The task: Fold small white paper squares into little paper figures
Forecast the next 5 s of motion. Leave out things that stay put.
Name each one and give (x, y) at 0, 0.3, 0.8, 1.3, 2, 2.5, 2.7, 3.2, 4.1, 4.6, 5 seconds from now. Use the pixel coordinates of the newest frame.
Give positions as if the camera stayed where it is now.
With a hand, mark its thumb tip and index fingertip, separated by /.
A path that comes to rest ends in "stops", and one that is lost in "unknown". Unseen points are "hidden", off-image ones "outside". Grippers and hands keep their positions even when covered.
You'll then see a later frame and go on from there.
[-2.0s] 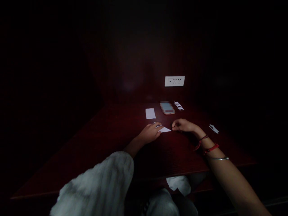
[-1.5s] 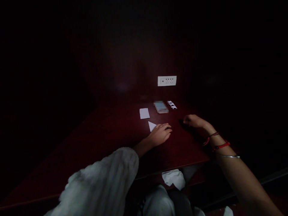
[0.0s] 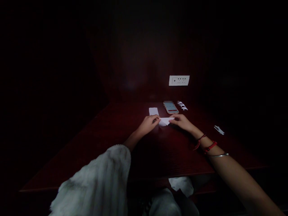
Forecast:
white folded paper: (165, 121) (164, 124) (163, 132) (162, 124) (168, 128) (168, 129) stops
left hand: (160, 120)/(162, 121) (160, 118)/(161, 121) (163, 124)/(164, 125) (156, 119)/(157, 121) (162, 131)/(165, 130) (160, 132)/(165, 129) (158, 132)/(164, 130) (158, 131)/(164, 130) (158, 131)/(165, 129) stops
right hand: (170, 121)/(169, 121) (170, 121)/(169, 120) (167, 125)/(165, 126) (174, 119)/(171, 119) (170, 123)/(167, 121) (167, 126)/(165, 127) (167, 126)/(165, 127) (168, 126)/(165, 128) (167, 127)/(165, 129) (169, 127)/(167, 128) (168, 128)/(167, 129)

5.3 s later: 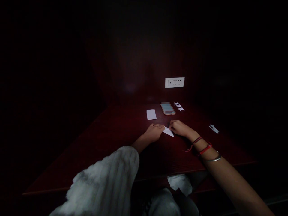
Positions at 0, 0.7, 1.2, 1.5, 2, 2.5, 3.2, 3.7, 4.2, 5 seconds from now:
white folded paper: (167, 131) (166, 130) (168, 132) (168, 132) (166, 134) (166, 131) (162, 120) (165, 128) (165, 130) (165, 131)
left hand: (161, 131)/(166, 128) (162, 128)/(164, 126) (163, 127)/(163, 128) (162, 126)/(163, 127) (161, 127)/(163, 129) (162, 126)/(163, 127) (158, 122)/(159, 123) (161, 130)/(163, 127) (163, 132)/(166, 132) (164, 133)/(165, 128)
right hand: (171, 128)/(171, 130) (168, 127)/(168, 128) (169, 127)/(168, 129) (168, 127)/(167, 129) (166, 129)/(165, 129) (169, 127)/(168, 129) (168, 122)/(168, 118) (170, 125)/(170, 123) (168, 129)/(166, 128) (169, 131)/(165, 132)

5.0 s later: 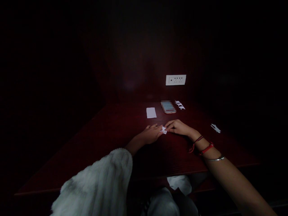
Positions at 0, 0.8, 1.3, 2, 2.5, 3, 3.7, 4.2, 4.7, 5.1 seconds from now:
white folded paper: (164, 130) (164, 131) (164, 131) (164, 130) (164, 129) (165, 132) (165, 130) (162, 127) (164, 128) (169, 125)
left hand: (163, 133)/(164, 128) (161, 134)/(165, 129) (161, 133)/(165, 129) (161, 132)/(164, 130) (161, 132)/(163, 131) (161, 129)/(161, 128) (161, 126)/(162, 128) (159, 124)/(159, 126) (161, 125)/(162, 126) (156, 123)/(157, 124)
right hand: (168, 131)/(165, 132) (169, 131)/(164, 132) (171, 130)/(165, 129) (173, 129)/(167, 129) (171, 125)/(167, 124) (166, 131)/(166, 128) (168, 127)/(168, 127) (176, 120)/(175, 121) (169, 126)/(168, 127) (173, 123)/(173, 124)

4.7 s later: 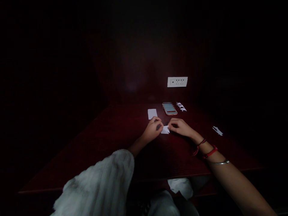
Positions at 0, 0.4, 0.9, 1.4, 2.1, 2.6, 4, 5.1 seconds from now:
white folded paper: (165, 130) (170, 127) (166, 132) (165, 131) (165, 130) (166, 128) (163, 129) (163, 134)
left hand: (162, 126)/(164, 128) (157, 124)/(158, 125) (162, 129)/(163, 130) (162, 128)/(163, 129) (161, 128)/(162, 129) (162, 129)/(163, 128) (160, 125)/(160, 127) (161, 134)/(159, 132)
right hand: (170, 127)/(170, 129) (174, 124)/(175, 126) (170, 130)/(171, 131) (168, 128)/(167, 128) (169, 129)/(169, 129) (168, 125)/(168, 127) (169, 128)/(166, 120) (167, 135)/(166, 132)

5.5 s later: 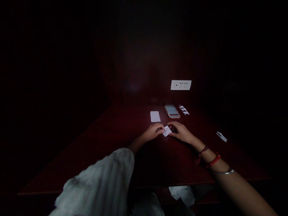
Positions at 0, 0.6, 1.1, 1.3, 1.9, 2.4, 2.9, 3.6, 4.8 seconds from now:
left hand: (164, 131)/(165, 132) (161, 132)/(163, 133) (164, 135)/(166, 136) (164, 134)/(166, 135) (163, 136)/(164, 133) (158, 129)/(161, 123) (162, 136)/(165, 132) (162, 134)/(165, 131) (162, 130)/(161, 122)
right hand: (170, 134)/(167, 125) (173, 131)/(171, 133) (173, 130)/(167, 128) (172, 134)/(166, 130) (169, 142)/(168, 138) (172, 136)/(168, 134) (174, 131)/(171, 130) (174, 133)/(171, 129) (171, 132)/(167, 127)

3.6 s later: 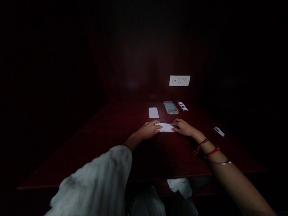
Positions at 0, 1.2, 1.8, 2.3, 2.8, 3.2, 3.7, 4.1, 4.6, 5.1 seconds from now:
white folded paper: (165, 127) (168, 128) (165, 131) stops
left hand: (160, 131)/(164, 128) (160, 126)/(159, 118) (163, 131)/(158, 117) (163, 132)/(161, 117) (163, 132)/(164, 116) (162, 131)/(165, 117) (163, 131)/(167, 121) (162, 131)/(166, 122) (162, 131)/(166, 124) (162, 131)/(166, 122)
right hand: (173, 130)/(170, 125) (169, 129)/(166, 123) (168, 127)/(166, 125) (170, 124)/(170, 126) (169, 126)/(169, 130) (169, 126)/(169, 130) (168, 126)/(167, 125) (168, 126)/(166, 125) (170, 126)/(166, 125) (167, 126)/(166, 129)

